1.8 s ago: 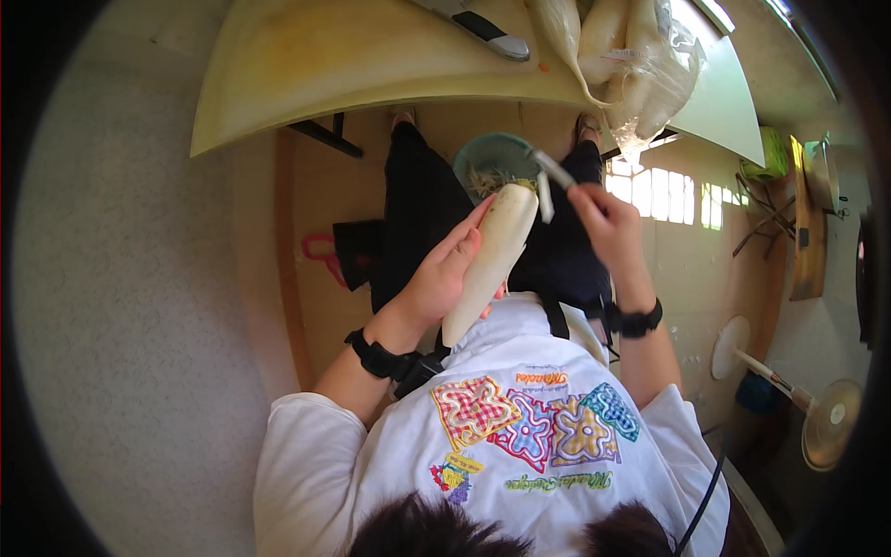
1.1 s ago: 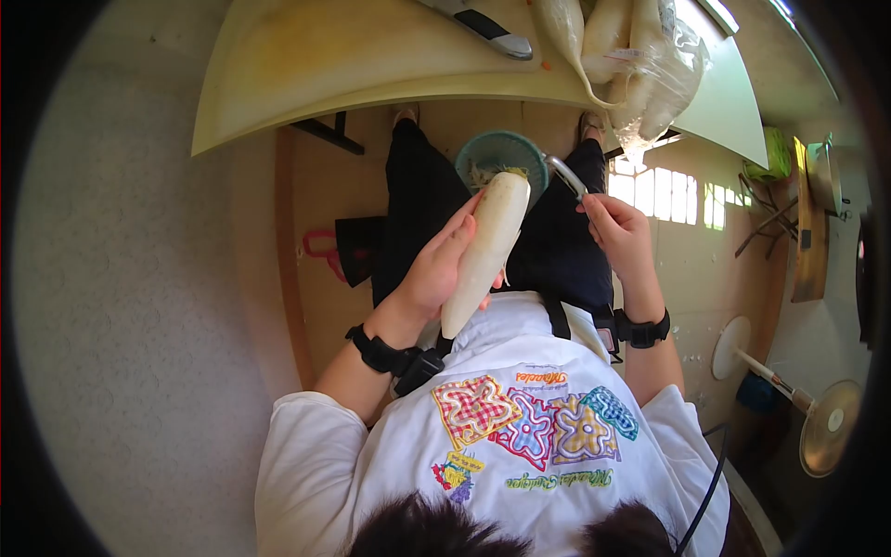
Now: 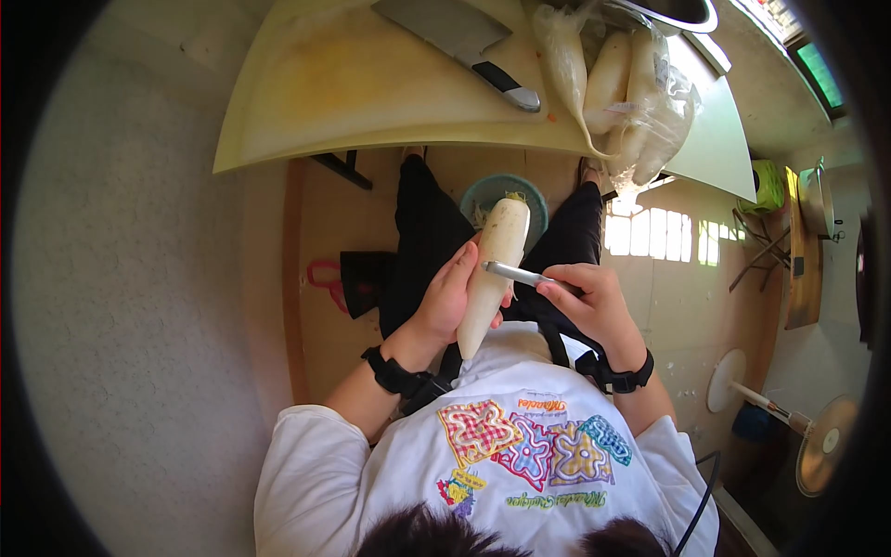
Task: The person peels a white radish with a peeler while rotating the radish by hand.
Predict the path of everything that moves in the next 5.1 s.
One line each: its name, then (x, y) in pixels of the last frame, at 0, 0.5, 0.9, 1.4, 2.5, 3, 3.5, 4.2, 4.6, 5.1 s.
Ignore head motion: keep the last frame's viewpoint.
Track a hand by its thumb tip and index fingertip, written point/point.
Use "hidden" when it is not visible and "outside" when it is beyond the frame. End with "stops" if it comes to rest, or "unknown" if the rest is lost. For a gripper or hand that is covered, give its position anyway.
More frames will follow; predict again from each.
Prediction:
metal peeler: (528, 277) (525, 276) (524, 273) (528, 266) (573, 215) (552, 258) (509, 298) (521, 273) (533, 263) (544, 248)
left hand: (472, 242)/(504, 233) (469, 243)/(503, 236) (471, 244)/(505, 239) (474, 247)/(505, 241) (481, 254)/(520, 244) (470, 243)/(506, 239) (467, 248)/(504, 241) (471, 249)/(503, 241) (474, 251)/(508, 245) (478, 251)/(512, 244)
right hand: (543, 286)/(545, 278) (538, 288)/(540, 277) (541, 286)/(542, 276) (544, 278)/(549, 270) (585, 234)/(587, 235) (564, 274)/(562, 270) (525, 310)/(529, 295) (537, 289)/(539, 277) (548, 277)/(553, 267) (560, 262)/(564, 254)

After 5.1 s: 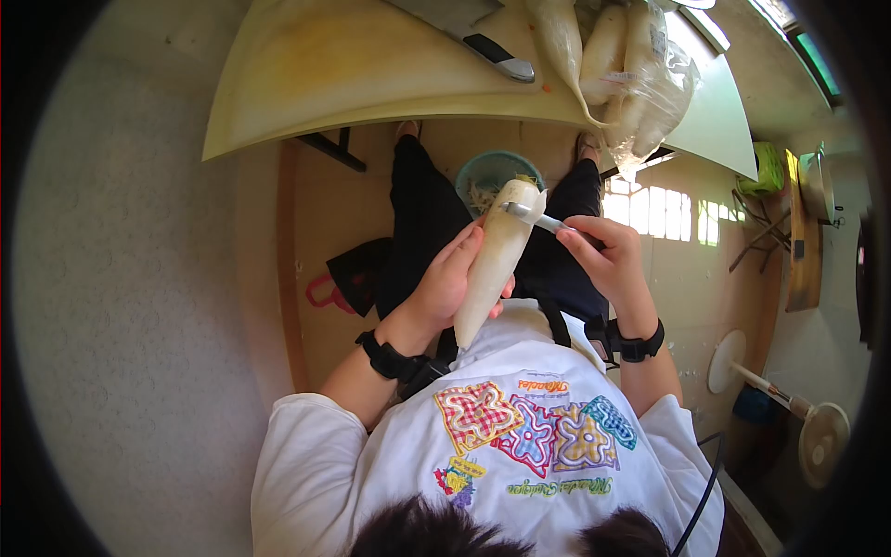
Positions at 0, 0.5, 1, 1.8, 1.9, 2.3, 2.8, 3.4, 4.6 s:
white radish: (498, 259) (498, 260) (496, 260) (496, 259) (494, 255) (488, 241) (484, 238) (464, 244) (472, 254)
metal peeler: (543, 220) (545, 213) (546, 208) (581, 199) (571, 201) (547, 195) (553, 191) (508, 206) (520, 217)
left hand: (474, 223)/(510, 216) (476, 224)/(509, 214) (473, 226)/(509, 215) (475, 229)/(504, 209) (481, 240)/(500, 204) (494, 256)/(496, 190) (468, 264)/(502, 190) (470, 259)/(483, 208) (469, 254)/(494, 218)
right hand: (560, 234)/(564, 226) (562, 228)/(565, 224) (563, 221)/(562, 220) (589, 212)/(578, 226) (585, 218)/(577, 230) (563, 215)/(562, 215) (557, 203)/(557, 211) (527, 223)/(535, 220) (536, 233)/(540, 228)

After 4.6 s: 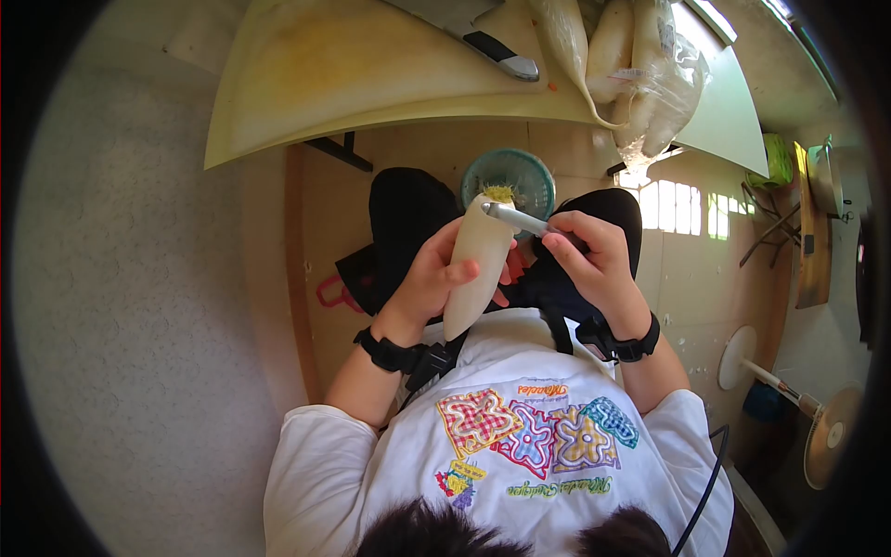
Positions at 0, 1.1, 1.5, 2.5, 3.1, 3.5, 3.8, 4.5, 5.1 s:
white radish: (477, 262) (469, 264) (471, 271) (474, 266) (465, 243) (470, 243) (477, 249) (480, 268) (479, 270)
metal peeler: (526, 221) (519, 223) (521, 217) (552, 181) (558, 199) (543, 203) (553, 202) (524, 237) (553, 209)
left hand: (474, 263)/(500, 223) (453, 256)/(502, 239) (457, 265)/(504, 239) (470, 273)/(501, 231) (494, 247)/(475, 201) (493, 253)/(478, 210) (488, 258)/(494, 212) (488, 266)/(504, 240) (467, 258)/(507, 240)
right hand: (543, 238)/(547, 232) (537, 236)/(536, 234) (535, 235)/(536, 229) (564, 202)/(558, 209) (569, 224)/(563, 227) (559, 229)/(554, 232) (567, 226)/(562, 228) (539, 255)/(550, 245) (566, 234)/(565, 233)

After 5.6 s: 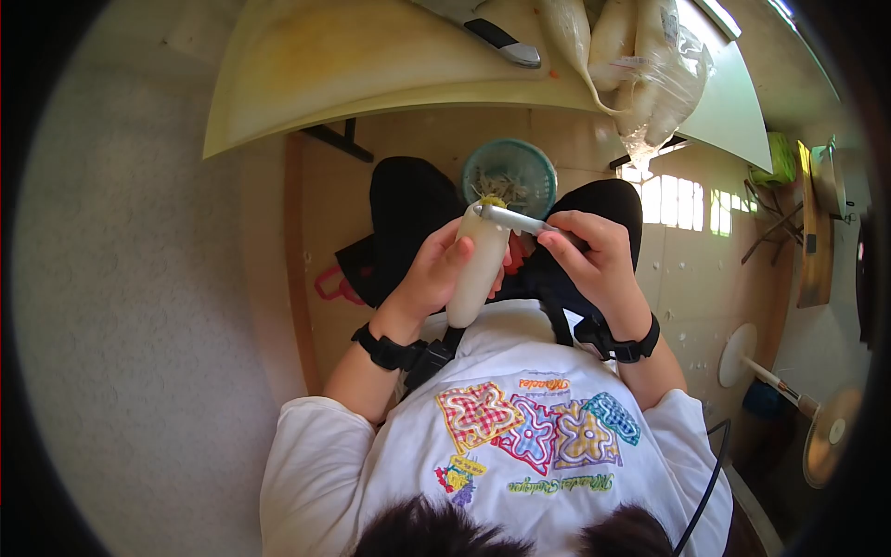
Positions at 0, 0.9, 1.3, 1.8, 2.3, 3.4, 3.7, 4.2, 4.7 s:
white radish: (476, 260) (482, 251) (480, 257) (454, 244) (464, 231) (491, 247) (495, 245) (491, 235) (506, 239)
metal peeler: (523, 223) (529, 200) (516, 210) (555, 185) (543, 182) (582, 192) (574, 163) (566, 160) (589, 168)
left hand: (460, 240)/(504, 234) (480, 242)/(505, 210) (490, 247)/(507, 209) (460, 219)/(469, 208) (484, 221)/(491, 183) (499, 228)/(529, 189) (500, 223)/(531, 186) (483, 202)/(514, 180) (502, 222)/(523, 173)
right hand: (538, 238)/(546, 229) (510, 250)/(530, 219) (500, 257)/(497, 245) (552, 199)/(570, 198) (548, 209)/(554, 212) (570, 230)/(580, 231) (560, 199)/(572, 200) (546, 202)/(551, 201) (570, 210)/(572, 215)

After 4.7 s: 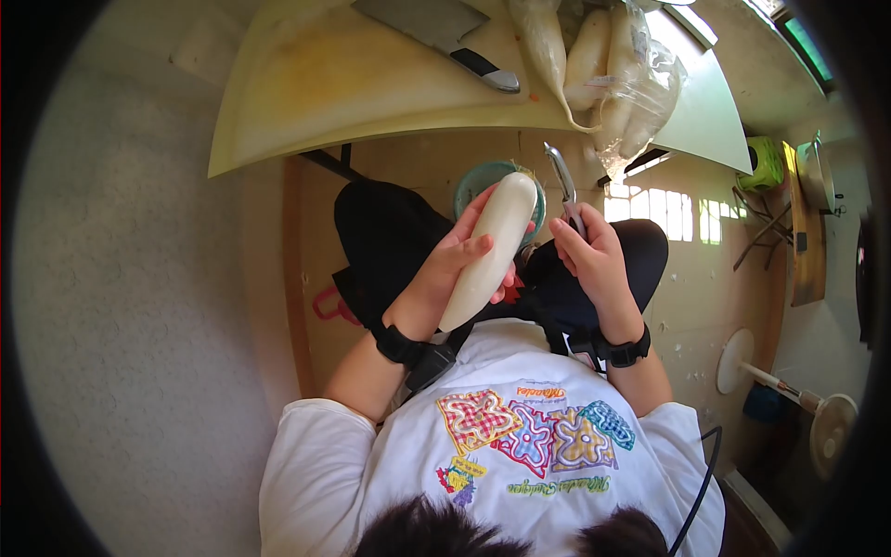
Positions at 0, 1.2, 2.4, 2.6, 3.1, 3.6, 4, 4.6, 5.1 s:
metal peeler: (567, 182) (518, 250) (532, 218) (531, 219) (563, 191) (567, 185) (559, 195) (507, 280) (506, 270)
left hand: (486, 232)/(506, 190) (462, 203)/(491, 185) (464, 211)/(496, 193) (461, 213)/(493, 193) (463, 220)/(503, 201) (471, 227)/(508, 218) (480, 243)/(495, 221) (465, 228)/(489, 214) (464, 226)/(490, 204)
right hand: (550, 221)/(553, 226) (537, 266)/(541, 257) (545, 238)/(550, 229) (545, 241)/(550, 233) (572, 216)/(577, 215) (577, 214)/(570, 224) (568, 224)/(561, 233) (522, 293)/(532, 277) (524, 284)/(531, 270)

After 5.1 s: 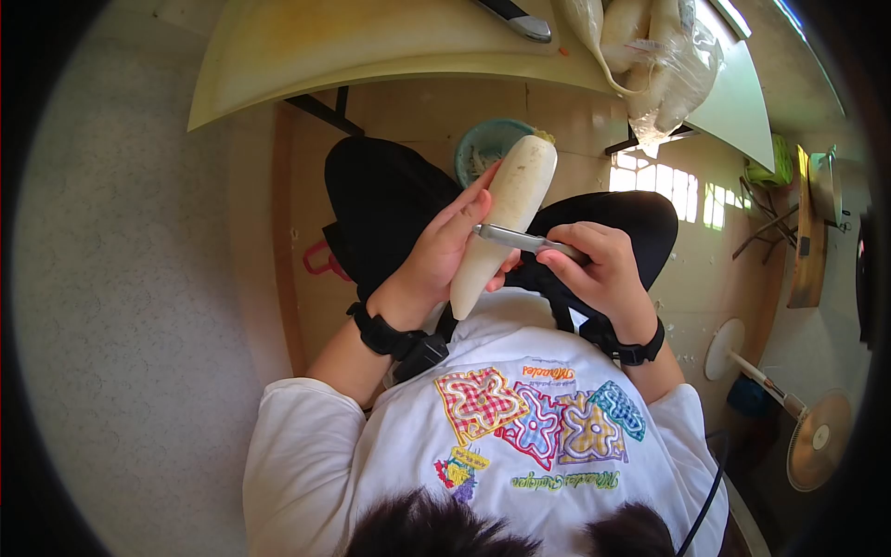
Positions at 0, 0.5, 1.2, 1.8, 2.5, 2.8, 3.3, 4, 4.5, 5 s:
white radish: (504, 221) (497, 223) (502, 235) (516, 238) (511, 243) (501, 238) (498, 239) (492, 222) stops
metal peeler: (522, 241) (534, 214) (564, 187) (604, 153) (604, 148) (647, 133) (611, 145) (530, 251) (520, 252) (517, 250)
left hand: (479, 186)/(507, 162) (470, 187)/(499, 162) (479, 201)/(511, 175) (495, 207)/(525, 178) (493, 215)/(522, 184) (479, 205)/(514, 182) (485, 222)/(504, 198) (463, 183)/(497, 163) stops
right hand: (541, 259)/(550, 243) (546, 235)/(555, 222) (579, 211)/(586, 211) (601, 195)/(599, 199) (573, 193)/(579, 176) (608, 174)/(614, 157) (605, 185)/(610, 158) (549, 266)/(556, 248) (536, 269)/(542, 252) (538, 266)/(544, 250)

